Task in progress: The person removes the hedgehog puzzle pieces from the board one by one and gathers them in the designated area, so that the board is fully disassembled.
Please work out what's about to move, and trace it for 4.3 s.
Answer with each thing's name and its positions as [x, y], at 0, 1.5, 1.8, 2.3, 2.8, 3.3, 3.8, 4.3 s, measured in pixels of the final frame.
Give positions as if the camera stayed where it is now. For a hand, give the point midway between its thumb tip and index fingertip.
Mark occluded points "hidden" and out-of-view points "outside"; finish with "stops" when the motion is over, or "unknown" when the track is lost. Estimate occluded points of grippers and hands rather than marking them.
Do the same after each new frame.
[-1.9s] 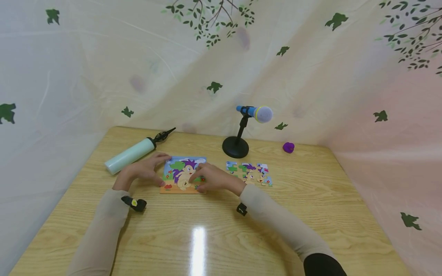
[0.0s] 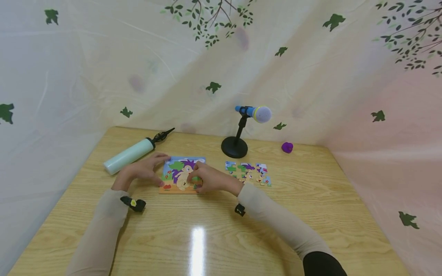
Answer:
green and orange corner puzzle piece with purple rock: [196, 183] [208, 182] [225, 182] [244, 185] [256, 191] [263, 195] [267, 196] [268, 196]
right hand: [192, 187] [207, 183] [222, 183] [243, 187] [253, 192] [260, 197] [266, 197] [265, 197]

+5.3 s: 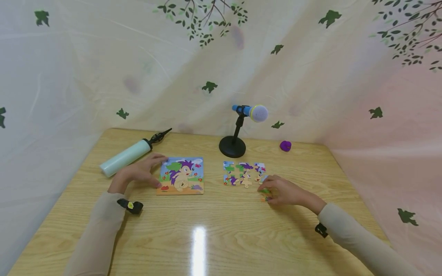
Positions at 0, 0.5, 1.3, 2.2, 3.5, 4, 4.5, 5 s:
right hand: [263, 197] [264, 197] [250, 194] [197, 186] [180, 188] stops

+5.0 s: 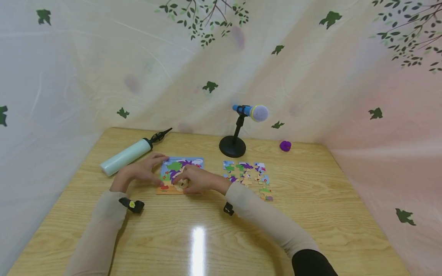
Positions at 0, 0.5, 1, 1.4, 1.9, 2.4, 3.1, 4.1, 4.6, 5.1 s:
tan hedgehog belly puzzle piece: [181, 184] [181, 184] [181, 184] [182, 183] [191, 183] [208, 186] [231, 192] [248, 194] stops
right hand: [179, 189] [179, 188] [179, 188] [181, 187] [191, 187] [209, 189] [232, 192] [249, 195] stops

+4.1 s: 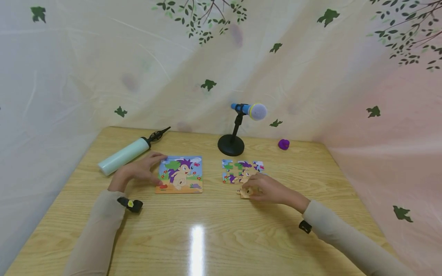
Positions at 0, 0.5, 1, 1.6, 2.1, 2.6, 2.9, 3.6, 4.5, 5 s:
right hand: [247, 193] [248, 195] [248, 194] [247, 194] [247, 194] [245, 193] [235, 190] [197, 182] [172, 184] [169, 185]

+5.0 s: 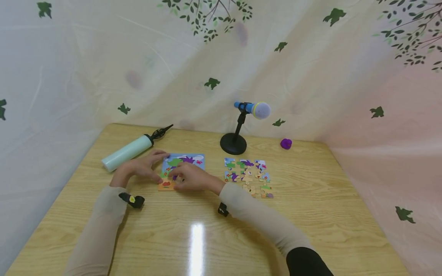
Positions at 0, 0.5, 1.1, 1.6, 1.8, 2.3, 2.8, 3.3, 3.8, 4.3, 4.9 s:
orange corner puzzle piece with red rock: [167, 182] [167, 182] [167, 182] [167, 183] [168, 183] [169, 182] [169, 182] [173, 180] [186, 181] [202, 183] [220, 187]
right hand: [172, 183] [170, 183] [169, 182] [170, 183] [170, 182] [173, 182] [172, 182] [176, 181] [188, 181] [204, 185] [223, 188]

